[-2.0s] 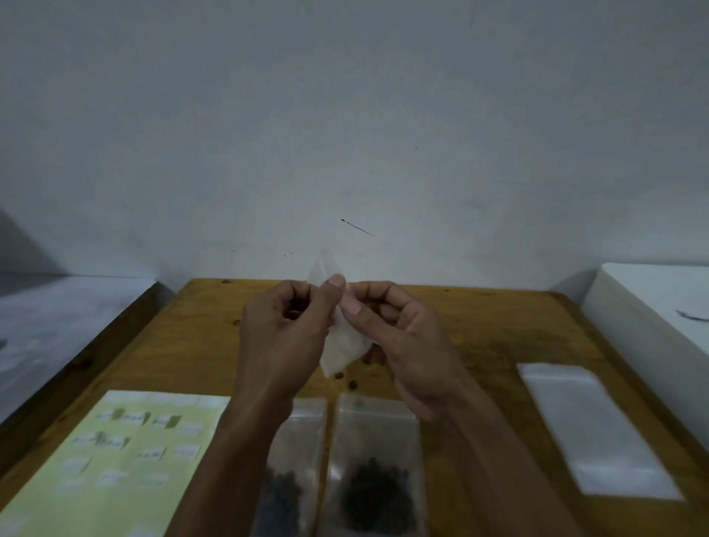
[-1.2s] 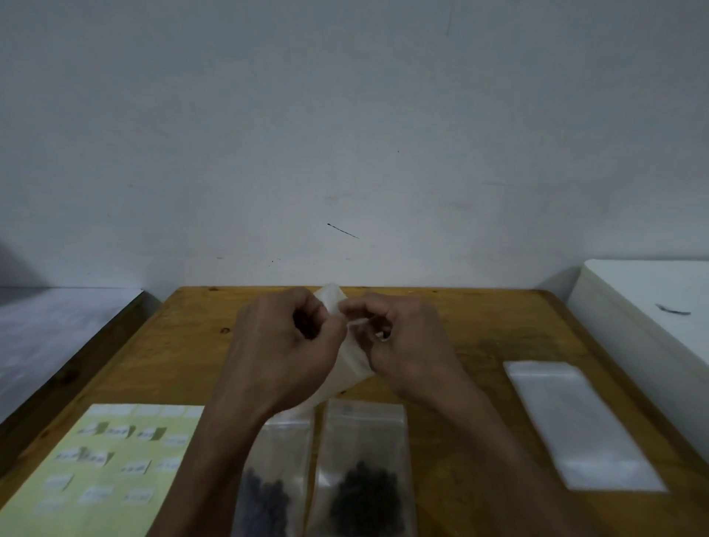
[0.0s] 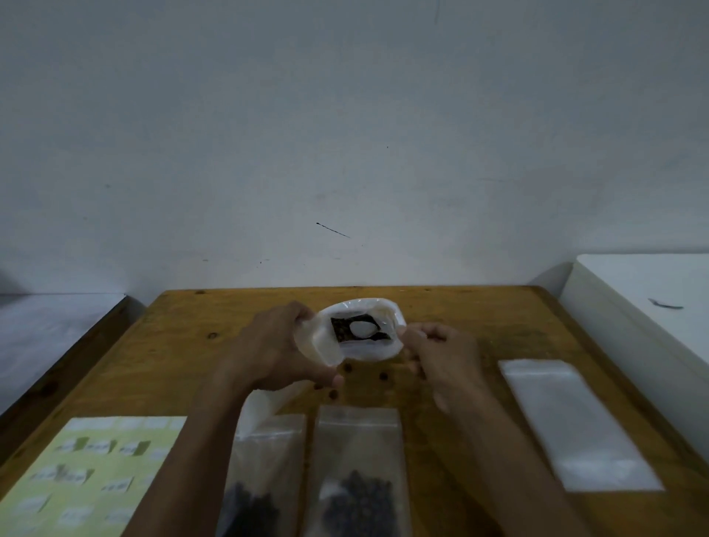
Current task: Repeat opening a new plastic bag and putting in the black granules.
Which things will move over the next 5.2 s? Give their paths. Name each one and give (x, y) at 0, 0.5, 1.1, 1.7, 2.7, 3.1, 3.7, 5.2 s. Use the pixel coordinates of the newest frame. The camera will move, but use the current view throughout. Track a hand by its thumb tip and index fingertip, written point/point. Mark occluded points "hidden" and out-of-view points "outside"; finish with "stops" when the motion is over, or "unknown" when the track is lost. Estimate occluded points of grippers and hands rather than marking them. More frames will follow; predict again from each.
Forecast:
translucent zip bag: (286, 374) (296, 379) (298, 368) (301, 355) (300, 358) (312, 355) (304, 352) (311, 336)
metal spoon: (390, 332) (388, 332) (409, 320) (401, 314) (413, 320) (399, 305) (374, 344) (395, 339)
left hand: (343, 382)/(314, 311) (350, 379)/(322, 317) (352, 366)/(313, 303) (346, 346)/(292, 289) (359, 359)/(314, 294) (360, 346)/(312, 287) (354, 344)/(306, 285) (354, 333)/(298, 272)
right hand: (400, 333)/(404, 333) (395, 326)/(385, 333) (442, 309)/(429, 313) (415, 305)/(405, 310) (449, 304)/(433, 310) (427, 296)/(410, 300) (388, 333)/(380, 329) (405, 322)/(397, 324)

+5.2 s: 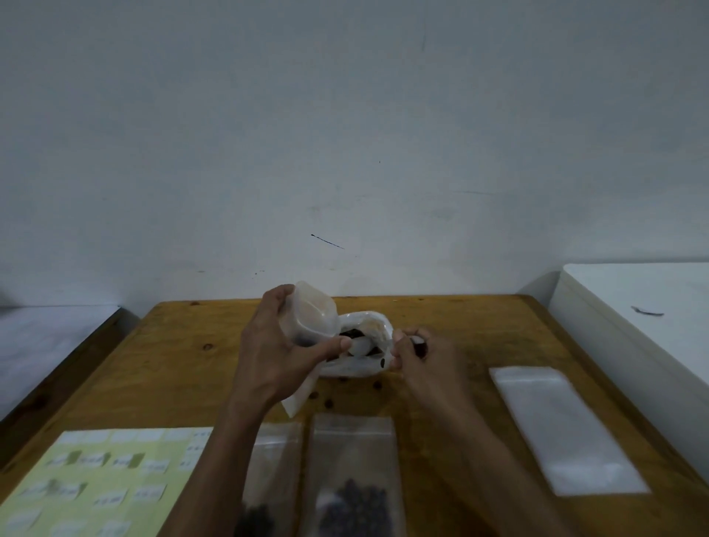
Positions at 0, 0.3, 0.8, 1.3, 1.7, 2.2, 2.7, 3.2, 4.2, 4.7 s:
translucent zip bag: (306, 345) (302, 342) (318, 342) (331, 341) (334, 352) (337, 355) (336, 360) (271, 418) (241, 491) (241, 491)
translucent zip bag: (565, 430) (565, 430) (565, 430) (565, 430) (565, 430) (565, 430) (565, 430) (565, 430) (565, 430) (551, 426)
metal spoon: (388, 348) (381, 352) hidden hidden hidden hidden hidden hidden (375, 359) (375, 359)
left hand: (348, 341)/(293, 282) (342, 340)/(287, 282) (353, 338)/(299, 281) (292, 293)/(295, 303) (320, 307)/(322, 307) (334, 301)/(335, 307) (313, 301)/(316, 321) (247, 349)/(254, 357) (285, 393)/(253, 362) (520, 392)/(492, 397)
right hand: (398, 330)/(390, 332) (393, 349)/(390, 338) (351, 309)/(341, 320) (369, 280)/(365, 294) (350, 304)/(353, 302) (351, 307)/(347, 304) (362, 307)/(360, 311) (308, 370)/(317, 361) (306, 407)/(317, 367) (537, 393)/(577, 376)

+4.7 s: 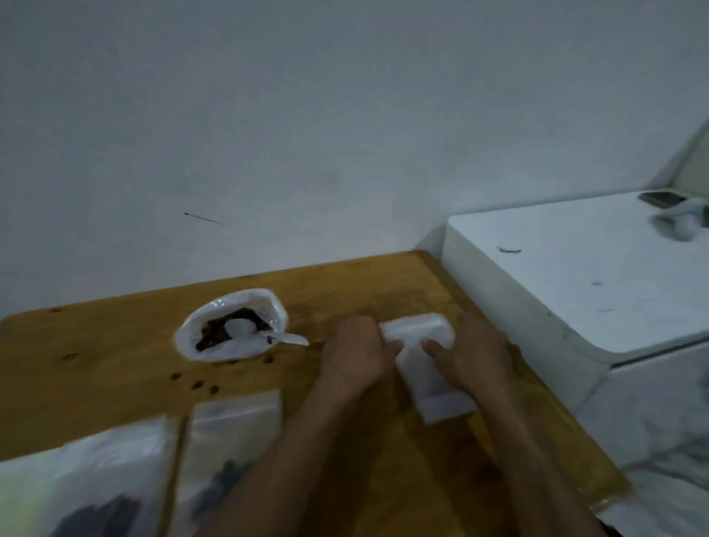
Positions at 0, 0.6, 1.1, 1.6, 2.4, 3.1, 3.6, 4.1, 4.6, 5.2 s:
translucent zip bag: (430, 365) (446, 358) (278, 363) (83, 337) (168, 327) (128, 337) (101, 347) (153, 384) (156, 376) (156, 376)
metal spoon: (267, 334) (267, 334) (267, 334) (267, 334) (267, 334) (267, 334) (267, 334) (266, 314) (271, 316) (283, 313)
left hand: (403, 340)/(381, 350) (416, 322)/(384, 309) (292, 294)/(286, 309) (96, 277)/(123, 311) (171, 310)/(156, 336) (200, 391)/(175, 269) (178, 363)/(131, 284) (213, 384)/(195, 323) (221, 364)/(195, 318) (216, 369)/(183, 319)
right hand: (420, 338)/(456, 317) (453, 318)/(464, 298) (325, 292)/(326, 295) (119, 306)/(125, 299) (225, 285)/(223, 296) (178, 340)/(181, 285) (275, 325)/(303, 300) (271, 301)/(263, 304) (276, 309)/(266, 313) (302, 306)/(291, 314)

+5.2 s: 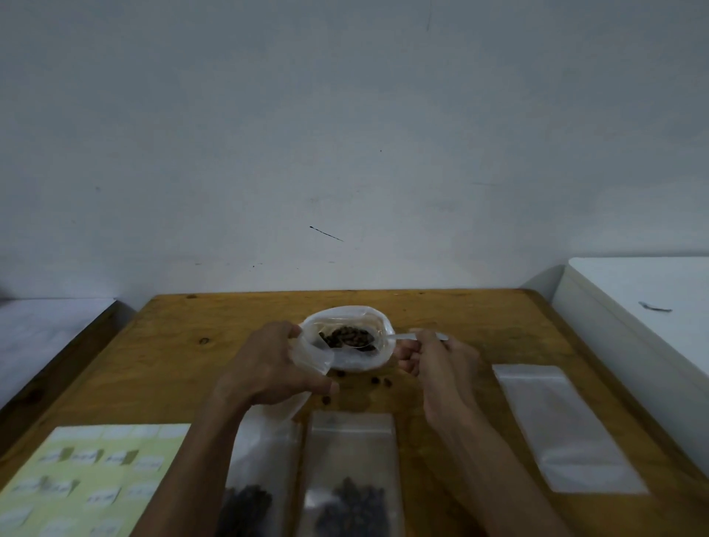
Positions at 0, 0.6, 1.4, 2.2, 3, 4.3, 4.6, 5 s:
translucent zip bag: (288, 382) (301, 366) (293, 372) (286, 370) (292, 376) (297, 378) (296, 378) (296, 385)
metal spoon: (392, 337) (353, 317) hidden (366, 346) (388, 337) (360, 372) (376, 348) (400, 330)
white plastic-lined tub of dark granules: (349, 338) (349, 338) (360, 329) (352, 337) (350, 337) (355, 338) (351, 338) (346, 343)
left hand: (338, 384)/(303, 328) (350, 352)/(298, 300) (351, 373)/(310, 314) (342, 382)/(311, 316) (344, 383)/(309, 323) (357, 385)/(318, 319) (357, 385)/(314, 320) (359, 379)/(308, 320)
right hand: (418, 335)/(408, 341) (376, 307)/(363, 304) (377, 393)/(368, 362) (374, 356)/(363, 347) (415, 338)/(405, 342) (384, 360)/(377, 356) (401, 349)/(392, 349) (429, 326)/(419, 332)

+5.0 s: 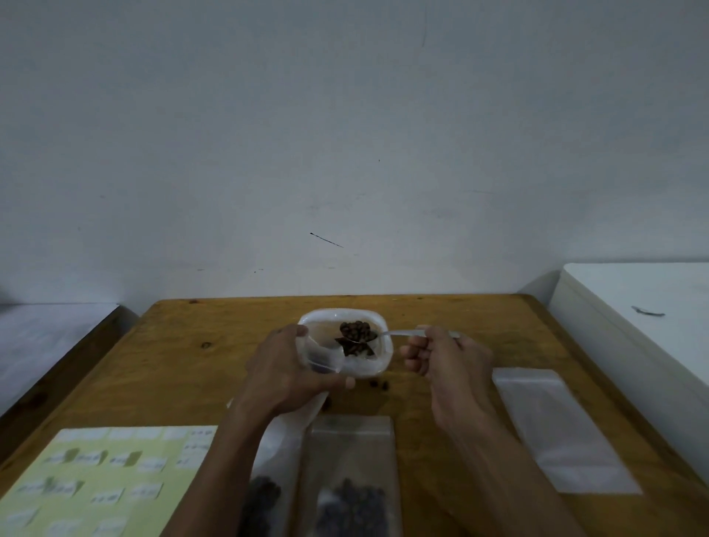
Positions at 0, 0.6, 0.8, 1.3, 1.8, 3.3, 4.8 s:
translucent zip bag: (296, 387) (286, 370) (282, 357) (292, 348) (313, 342) (324, 348) (231, 513)
metal spoon: (397, 333) (373, 320) (374, 348) (375, 362) (376, 375) stops
left hand: (357, 382)/(307, 324) (336, 352)/(274, 306) (325, 335)/(260, 291) (342, 332)/(275, 284) (275, 288)/(279, 285) (321, 299)/(323, 296) (236, 408)/(218, 429)
right hand: (425, 330)/(416, 336) (398, 318)/(385, 316) (384, 346)/(375, 338) (334, 320)/(336, 312) (355, 275)/(349, 276) (333, 299)/(343, 286) (273, 426)/(297, 390)

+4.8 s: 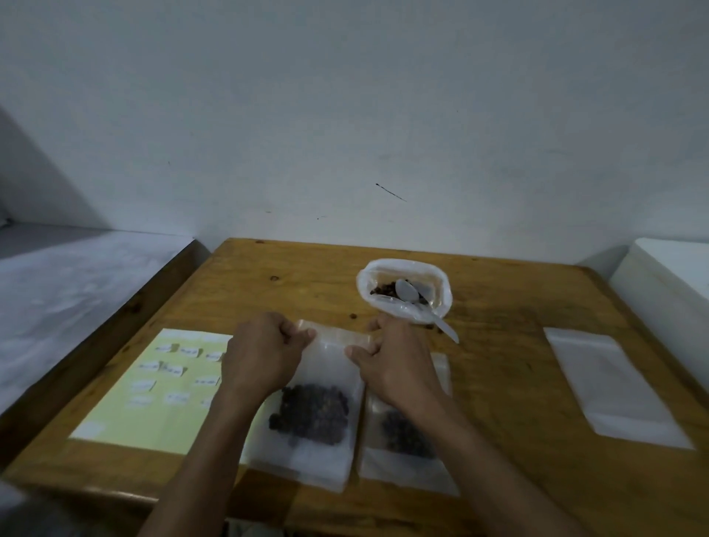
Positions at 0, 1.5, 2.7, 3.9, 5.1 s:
translucent zip bag: (311, 404) (326, 396) stops
translucent zip bag: (613, 386) (601, 383) (364, 275) (383, 257) (426, 237)
left hand: (314, 324)/(299, 340) (583, 347)/(576, 330) (371, 216)/(348, 223) (385, 205)/(379, 224) (402, 234)/(391, 256)
right hand: (346, 343)/(365, 318) (597, 349)/(619, 340) (389, 240)/(385, 233) (386, 236)/(382, 227) (446, 215)/(436, 214)

